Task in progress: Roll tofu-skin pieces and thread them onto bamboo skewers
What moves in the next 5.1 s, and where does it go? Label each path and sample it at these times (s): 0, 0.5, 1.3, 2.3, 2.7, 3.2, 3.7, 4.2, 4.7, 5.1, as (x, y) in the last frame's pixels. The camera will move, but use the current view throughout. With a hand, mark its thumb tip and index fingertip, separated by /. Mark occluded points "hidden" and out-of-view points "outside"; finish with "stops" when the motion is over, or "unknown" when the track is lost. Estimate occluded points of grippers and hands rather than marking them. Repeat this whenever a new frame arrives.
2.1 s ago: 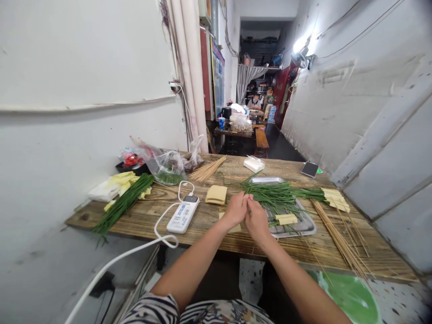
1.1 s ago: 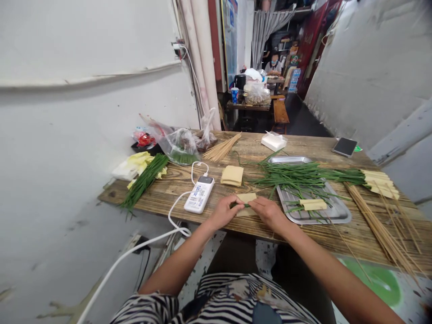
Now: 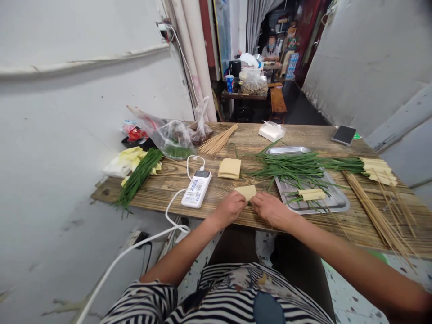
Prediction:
left hand: (247, 205)/(248, 208) (250, 209)/(248, 207) (242, 208)/(244, 210) (243, 209)/(244, 209) (240, 213)/(247, 209) (240, 210)/(246, 211) (239, 209)/(246, 208) (238, 215)/(245, 210) (242, 212)/(243, 214) (240, 212)/(243, 212)
right hand: (254, 207)/(255, 210) (252, 204)/(255, 207) (250, 211)/(249, 213) (248, 206)/(250, 212) (248, 206)/(249, 210) (251, 202)/(250, 206) (247, 208)/(247, 214) (247, 209)/(249, 214) (247, 210)/(249, 212) (249, 213)/(245, 211)

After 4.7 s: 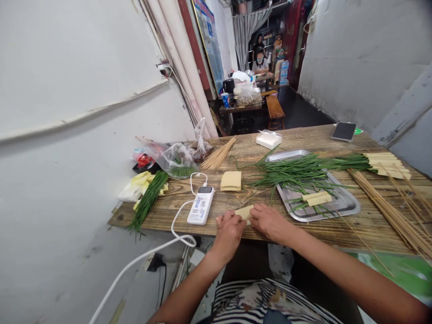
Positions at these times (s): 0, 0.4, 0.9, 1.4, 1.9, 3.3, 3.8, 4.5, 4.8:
left hand: (246, 225)/(247, 227) (244, 225)/(248, 225) (242, 225)/(245, 224) (241, 225)/(245, 225) (240, 224)/(245, 222) (243, 221)/(245, 224) (240, 222)/(246, 217) (241, 219)/(245, 220) (240, 217)/(244, 216)
right hand: (251, 222)/(253, 224) (253, 226)/(250, 223) (252, 223)/(253, 224) (250, 220)/(256, 227) (251, 219)/(251, 222) (250, 216)/(252, 219) (250, 220)/(251, 221) (247, 217)/(251, 218) (249, 218)/(247, 218)

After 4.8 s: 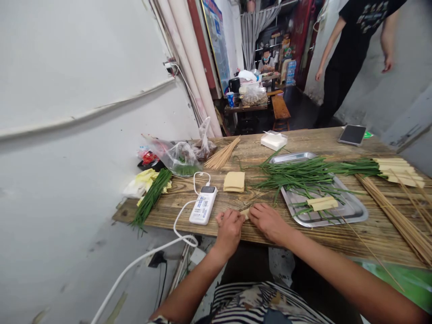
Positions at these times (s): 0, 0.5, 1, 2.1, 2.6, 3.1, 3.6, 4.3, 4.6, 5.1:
bamboo skewer with tofu-skin rolls: (324, 203) (324, 203) (324, 203) (324, 203) (324, 204) (363, 183) (264, 221) (256, 228) stops
left hand: (242, 218)/(247, 217) (245, 219)/(248, 215) (246, 215)/(245, 212) (249, 210)/(249, 209) stops
right hand: (251, 220)/(249, 220) (249, 216)/(250, 216) (251, 212)/(252, 214) (256, 208)/(252, 206) (363, 237)/(356, 227) (413, 242)/(405, 221) (299, 266)/(289, 249) (278, 263)/(273, 251) stops

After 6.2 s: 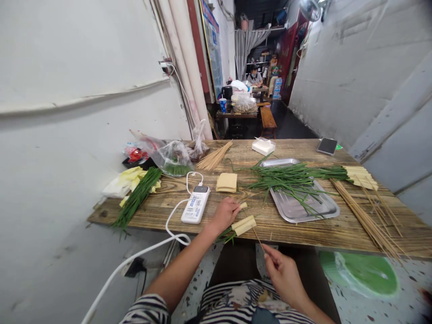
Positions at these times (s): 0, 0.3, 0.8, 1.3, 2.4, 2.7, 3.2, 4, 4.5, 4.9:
tofu-skin piece: (242, 206) (241, 206) (242, 206) (240, 207) (309, 197) stops
bamboo skewer with tofu-skin rolls: (246, 225) (245, 224) (243, 219) (242, 214) (313, 203) stops
tofu-skin piece: hidden hidden hidden hidden hidden (230, 179) (225, 180) (243, 177) (244, 202) (244, 212)
left hand: (242, 207)/(241, 211) (242, 207)/(241, 211) (241, 207)/(241, 212) (241, 207)/(242, 211) (307, 207)/(303, 193) (229, 187)/(229, 181) (225, 197)/(229, 190) (227, 198)/(223, 186) (236, 205)/(242, 204) (243, 230)/(247, 214)
right hand: (262, 253)/(257, 245) (262, 250)/(256, 243) (259, 242)/(254, 235) (255, 235)/(250, 226) (334, 228)/(325, 219) (302, 205)/(299, 201) (230, 183)/(229, 185) (245, 169)/(247, 177) (250, 198)/(249, 203) (260, 224)/(254, 223)

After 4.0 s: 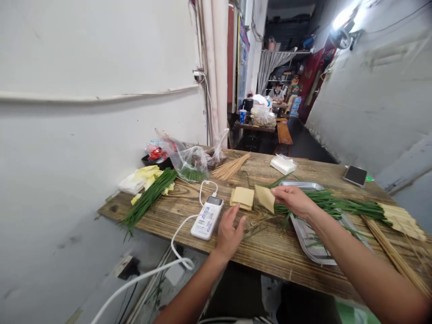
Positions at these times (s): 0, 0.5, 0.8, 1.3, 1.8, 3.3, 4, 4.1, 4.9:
tofu-skin piece: (265, 198) (262, 226) (260, 237) stops
small bunch of green chives: hidden hidden hidden hidden hidden hidden (317, 187) (320, 188) (292, 176)
left hand: (243, 217)/(240, 203) (254, 228)/(259, 227) (258, 259)/(264, 240) (263, 266)/(268, 239) (263, 266)/(267, 239) (301, 217)/(305, 208) (312, 189)/(309, 194) (315, 190)/(311, 197) (288, 175)/(287, 179)
right hand: (270, 189)/(269, 198) (273, 225)/(270, 229) (279, 257)/(272, 254) (330, 203)/(325, 200) (327, 197)/(320, 190) (332, 199)/(332, 197) (346, 198)/(336, 183) (345, 195)/(335, 177) (355, 203)/(347, 203)

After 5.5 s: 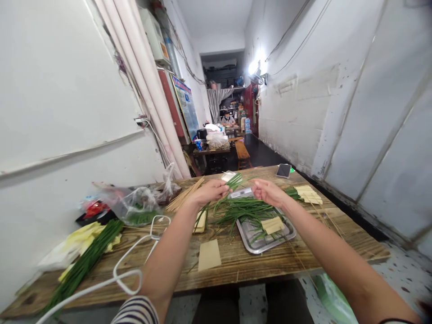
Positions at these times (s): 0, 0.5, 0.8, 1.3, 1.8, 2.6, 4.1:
small bunch of green chives: (226, 186) (222, 199) (226, 207) (228, 217) (227, 215) (218, 230) (209, 246)
left hand: (234, 188)/(231, 194) (227, 201)/(225, 208) (231, 215)/(228, 222) (229, 218)/(222, 228) (228, 211)/(232, 220) (223, 230)/(215, 239) (210, 248)/(207, 258)

